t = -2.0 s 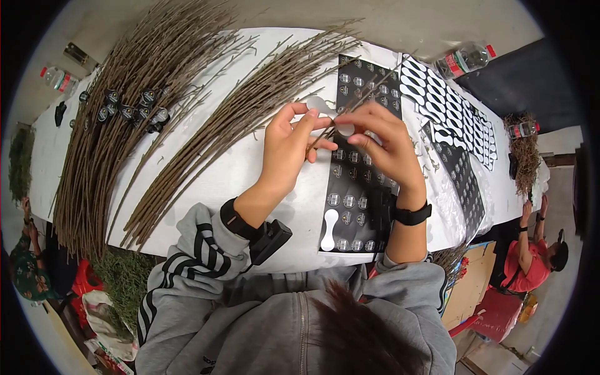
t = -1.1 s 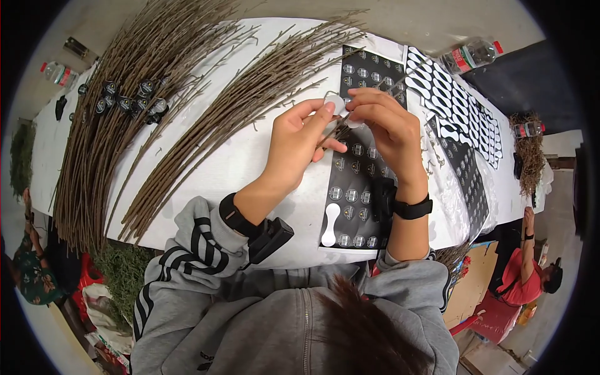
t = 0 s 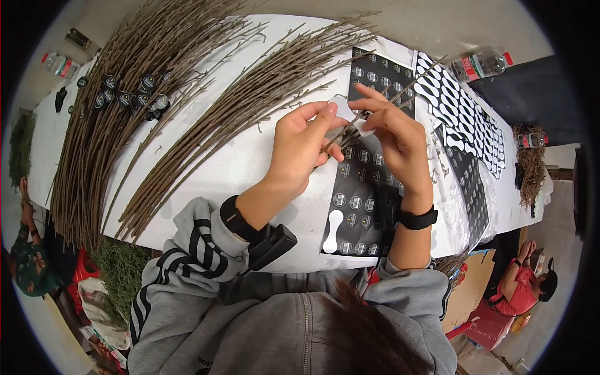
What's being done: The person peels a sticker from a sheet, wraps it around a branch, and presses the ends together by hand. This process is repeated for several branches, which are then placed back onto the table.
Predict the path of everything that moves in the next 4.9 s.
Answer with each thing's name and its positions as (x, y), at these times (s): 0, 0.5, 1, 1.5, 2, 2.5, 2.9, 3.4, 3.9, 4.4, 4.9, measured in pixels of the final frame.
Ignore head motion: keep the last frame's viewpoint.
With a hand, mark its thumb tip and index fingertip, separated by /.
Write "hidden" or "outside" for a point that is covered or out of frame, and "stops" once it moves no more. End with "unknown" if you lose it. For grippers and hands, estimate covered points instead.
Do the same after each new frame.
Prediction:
thin brown branch: (330, 143) (332, 147) (333, 149) (333, 148) (332, 149) (333, 149) (333, 149) (332, 148) (338, 146) (344, 148) (327, 153)
black double-ended sticker: (351, 114) (347, 112) (346, 113) (345, 112) (345, 113) (345, 115) (345, 115) (344, 114) (350, 115) (354, 115) (361, 130)
left hand: (330, 105)/(336, 111) (330, 106)/(338, 112) (332, 113)/(341, 115) (330, 112)/(339, 112) (332, 112)/(342, 113) (332, 112)/(343, 114) (333, 113)/(344, 115) (333, 113)/(345, 114) (353, 131)/(354, 119) (353, 137)/(354, 125) (314, 163)/(332, 170)
right hand: (380, 128)/(371, 128) (365, 120)/(360, 110) (359, 115)/(358, 110) (358, 113)/(356, 106) (358, 113)/(356, 107) (358, 114)/(356, 107) (357, 113)/(355, 106) (357, 113)/(353, 104) (354, 113)/(351, 100) (354, 111)/(355, 106) (368, 131)/(369, 122)

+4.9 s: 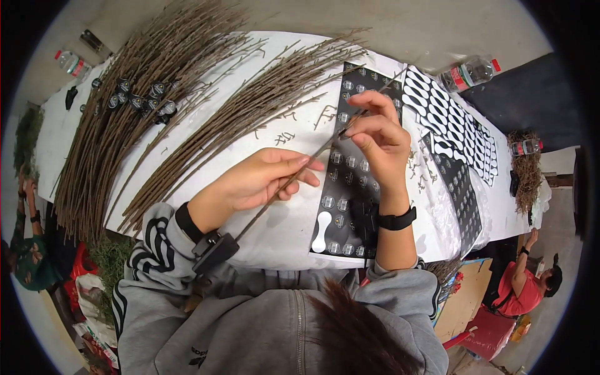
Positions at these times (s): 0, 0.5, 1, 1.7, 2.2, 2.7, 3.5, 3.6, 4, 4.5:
thin brown branch: (315, 156) (302, 157) (289, 168) (76, 118) hidden hidden hidden hidden hidden hidden
black double-ended sticker: (345, 135) (336, 137) (330, 139) hidden hidden hidden hidden hidden hidden hidden
black double-ended sticker: hidden hidden hidden hidden hidden hidden hidden hidden (347, 235) (352, 219)
left hand: (304, 165)/(321, 172) (299, 173)/(302, 166) (286, 185)/(289, 172) (74, 128)/(74, 117) (163, 130)/(166, 120) (239, 153)/(237, 143) (332, 237)/(344, 218) (334, 235)/(344, 218) (333, 234)/(336, 224) (328, 234)/(331, 220)
right hand: (351, 135)/(352, 128) (344, 129)/(329, 127) (326, 143)/(322, 151) (320, 141)/(310, 126) (377, 175)/(381, 144) (361, 205)/(360, 181) (350, 247)/(356, 230) (351, 244)/(358, 228) (351, 241)/(356, 233) (362, 215)/(364, 213)

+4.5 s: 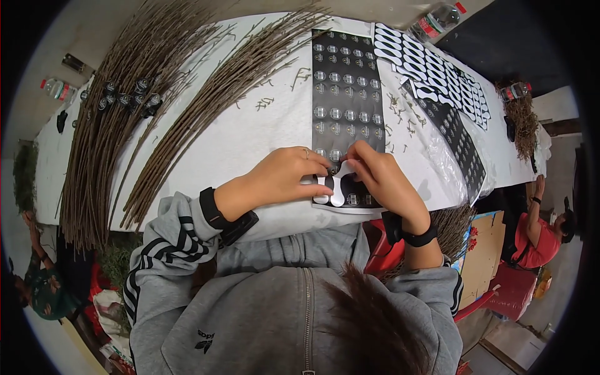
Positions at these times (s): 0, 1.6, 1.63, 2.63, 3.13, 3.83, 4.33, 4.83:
black sticker sheet: (348, 116) (334, 109) stops
thin brown branch: hidden hidden hidden (242, 86) (273, 86) (289, 77) (284, 83) (282, 83)
black double-ended sticker: (343, 170) (306, 35) (308, 35) (362, 6) (351, 12) (324, 30) (297, 49) (291, 57)
left hand: (322, 191)/(323, 176) (194, 109)/(193, 102) (193, 108)/(192, 101) (245, 77)/(251, 63) (278, 68)/(282, 63) (296, 78)/(293, 59) (282, 63)/(285, 53) (276, 52)/(281, 56)
right hand: (352, 164)/(354, 163) (324, 36)/(323, 31) (326, 35)/(325, 31) (374, 20)/(362, 13) (361, 23)/(357, 15) (331, 41)/(328, 35) (313, 54)/(311, 47) (307, 58)/(306, 49)

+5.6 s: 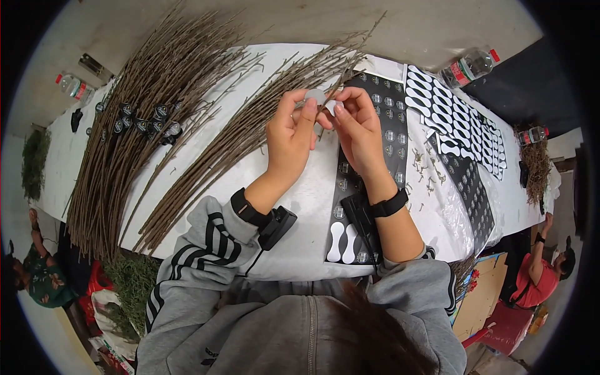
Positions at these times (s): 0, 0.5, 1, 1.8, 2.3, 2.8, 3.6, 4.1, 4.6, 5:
thin brown branch: (314, 128) (315, 126) (328, 144) (327, 144) (326, 141) (326, 142) (327, 142) (327, 141) (329, 141) (326, 148)
black double-ended sticker: (323, 102) (323, 104) (336, 117) (334, 110) (333, 112) (333, 111) (333, 111) (335, 110) (347, 112) (359, 109)
left hand: (312, 101)/(314, 99) (308, 98)/(312, 100) (330, 111)/(333, 113) (318, 106)/(331, 111) (319, 105)/(331, 107) (319, 106)/(331, 107) (318, 107)/(329, 107) (320, 108)/(329, 109) (328, 114)/(341, 114) (339, 134)/(348, 141)
right hand: (340, 105)/(340, 97) (340, 116)/(339, 108) (364, 117)/(353, 112) (350, 110)/(345, 103) (351, 108)/(344, 102) (349, 108)/(343, 101) (349, 108)/(342, 101) (347, 109)/(340, 94) (346, 109)/(347, 107) (359, 107)/(359, 105)

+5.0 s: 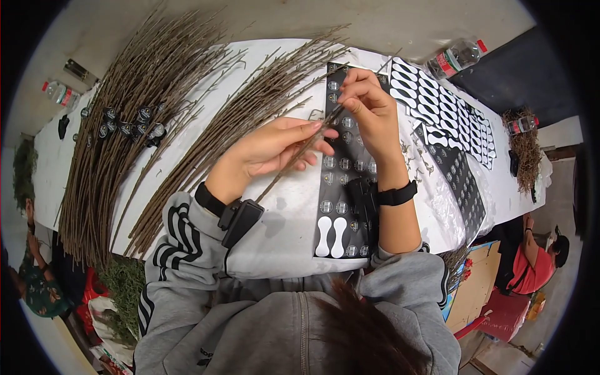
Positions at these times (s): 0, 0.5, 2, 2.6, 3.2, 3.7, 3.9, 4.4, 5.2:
black sticker sheet: (352, 157) (352, 157) (352, 157) (352, 157) (357, 159) (361, 164) (361, 165) (363, 168) (364, 171)
thin brown branch: (309, 143) (290, 112) (68, 150) hidden hidden hidden hidden hidden hidden
black double-ended sticker: (341, 102) (320, 102) hidden hidden hidden hidden hidden hidden hidden
left hand: (322, 128)/(332, 135) (300, 117)/(294, 109) (69, 164)/(70, 155) (172, 175)/(172, 165) (203, 169)/(203, 154) (343, 254)/(360, 224) (340, 255)/(358, 224) (341, 251)/(361, 225) (344, 251)/(362, 226)
right hand: (341, 101)/(341, 98) (326, 96)/(319, 97) (339, 126)/(331, 89) (376, 185)/(377, 156) (376, 195)/(373, 180) (373, 195)/(372, 186) (371, 230)/(372, 220) (358, 259)/(360, 245) (364, 247)/(364, 242)

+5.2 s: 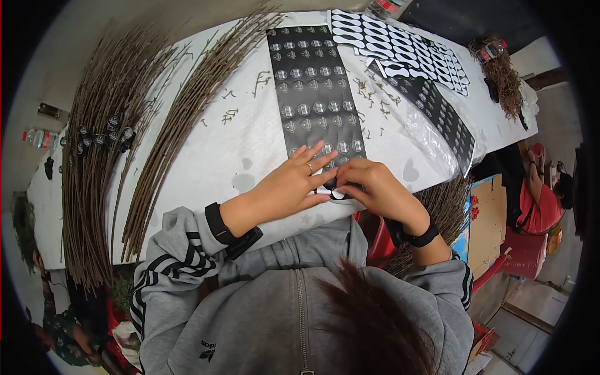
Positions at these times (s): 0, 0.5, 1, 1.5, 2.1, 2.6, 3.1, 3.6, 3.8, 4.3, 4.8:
black sticker sheet: (315, 107) (316, 107) (302, 105) stops
thin brown branch: hidden hidden hidden hidden (172, 128) (171, 120) (165, 117) (212, 114) (223, 97) (240, 78) (245, 67)
black double-ended sticker: (337, 192) (341, 166) (368, 127) (362, 100) (319, 67) (327, 62) (318, 17) outside outside (288, 21) (255, 32)
left hand: (327, 200)/(338, 170) (322, 194)/(335, 150) (310, 180)/(316, 134) (167, 130)/(161, 126) (170, 130)/(170, 129) (166, 121)/(172, 121) (161, 119)/(172, 111) (212, 114)/(218, 96) (223, 107)/(225, 89) (235, 93)/(240, 66) (250, 63)/(250, 59)
right hand: (346, 190)/(344, 185) (353, 163)/(352, 158) (380, 125)/(372, 117) (379, 97)/(369, 90) (347, 75)/(336, 63) (347, 73)/(333, 58) (338, 33)/(321, 21) (304, 0)/outside (286, 10)/(274, 8) (286, 25)/(274, 21) (269, 42)/(268, 32)

